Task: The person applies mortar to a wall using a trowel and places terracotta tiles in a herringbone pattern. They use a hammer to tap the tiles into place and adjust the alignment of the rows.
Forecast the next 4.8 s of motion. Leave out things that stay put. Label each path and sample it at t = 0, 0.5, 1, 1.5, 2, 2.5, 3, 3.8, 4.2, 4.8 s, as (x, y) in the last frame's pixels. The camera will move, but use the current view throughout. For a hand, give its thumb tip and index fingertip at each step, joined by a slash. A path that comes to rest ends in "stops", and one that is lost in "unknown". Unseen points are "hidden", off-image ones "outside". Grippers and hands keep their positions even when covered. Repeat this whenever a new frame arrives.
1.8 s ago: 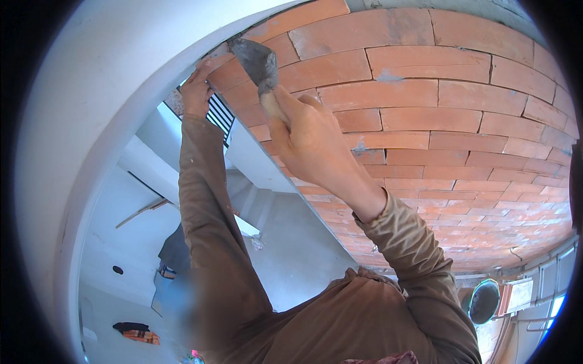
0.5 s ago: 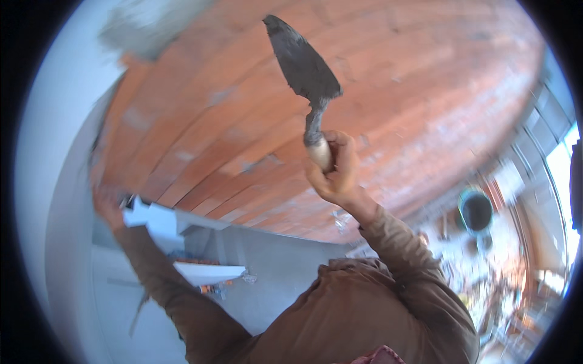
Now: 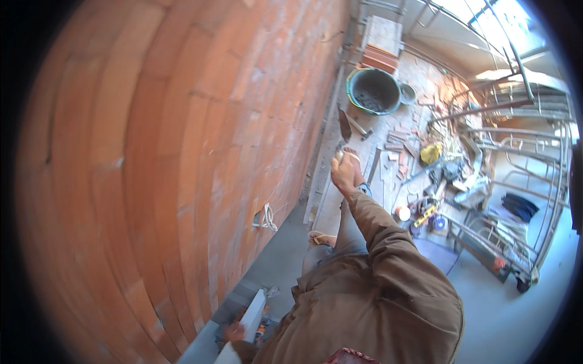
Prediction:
pointed steel trowel with wooden handle: (345, 135) (396, 126) (409, 123) (387, 112) (385, 99) (377, 105) (376, 105) (370, 96) (372, 100) (397, 112)
left hand: (233, 323)/(229, 323) (370, 200)/(364, 189) (382, 194)/(377, 189) (383, 189)/(378, 184) (384, 188)/(380, 183) stops
right hand: (335, 159)/(342, 153) (394, 145)/(398, 140) (414, 135)/(418, 134) (396, 115)/(398, 116) (395, 99)/(398, 100) (386, 103)/(387, 104) (383, 102)/(385, 105) (380, 95)/(381, 98) (380, 100)/(382, 103) (413, 116)/(408, 111)

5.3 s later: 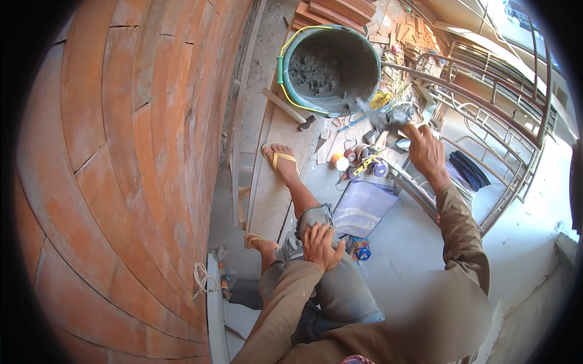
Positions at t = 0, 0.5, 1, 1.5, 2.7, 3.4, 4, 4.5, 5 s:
pointed steel trowel with wooden handle: (383, 121) (368, 107) (356, 109) (365, 99) outside hidden hidden hidden hidden
left hand: (341, 242)/(332, 229) (342, 242)/(333, 229) (341, 242)/(333, 229) (338, 246)/(329, 233) (250, 321)/(240, 314) outside outside unknown
right hand: (414, 139)/(406, 128) (394, 99)/(398, 100) (383, 116)/(393, 124) (390, 101)/(400, 102) outside unknown

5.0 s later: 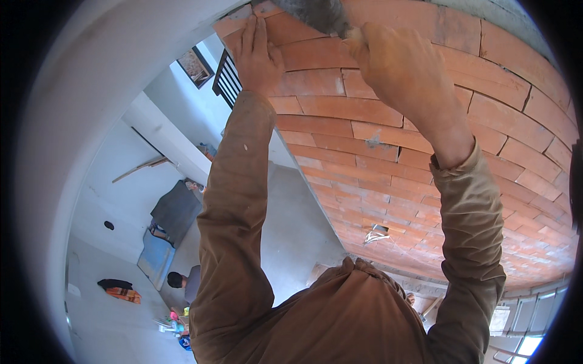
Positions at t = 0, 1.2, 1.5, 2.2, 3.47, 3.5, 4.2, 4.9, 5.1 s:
pointed steel trowel with wooden handle: (328, 18) (339, 23) (348, 33) (320, 40) (319, 41) (320, 41) (276, 36) (343, 43) (295, 57)
right hand: (350, 43)/(373, 50) (375, 51)/(358, 37) (369, 71)/(390, 83) (362, 52)/(360, 82) (326, 82)/(334, 84) (324, 84)/(330, 85) (298, 78)/(304, 77) (346, 94)/(352, 85) (317, 88)/(325, 83)

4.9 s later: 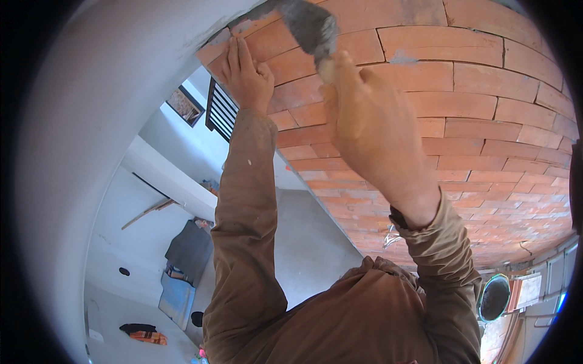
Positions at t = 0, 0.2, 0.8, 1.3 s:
pointed steel trowel with wooden handle: (319, 42) (278, 66) (271, 56) (308, 49)
right hand: (332, 90)/(337, 81) (304, 90)/(311, 86) (300, 63)/(292, 82) (348, 66)/(331, 77)

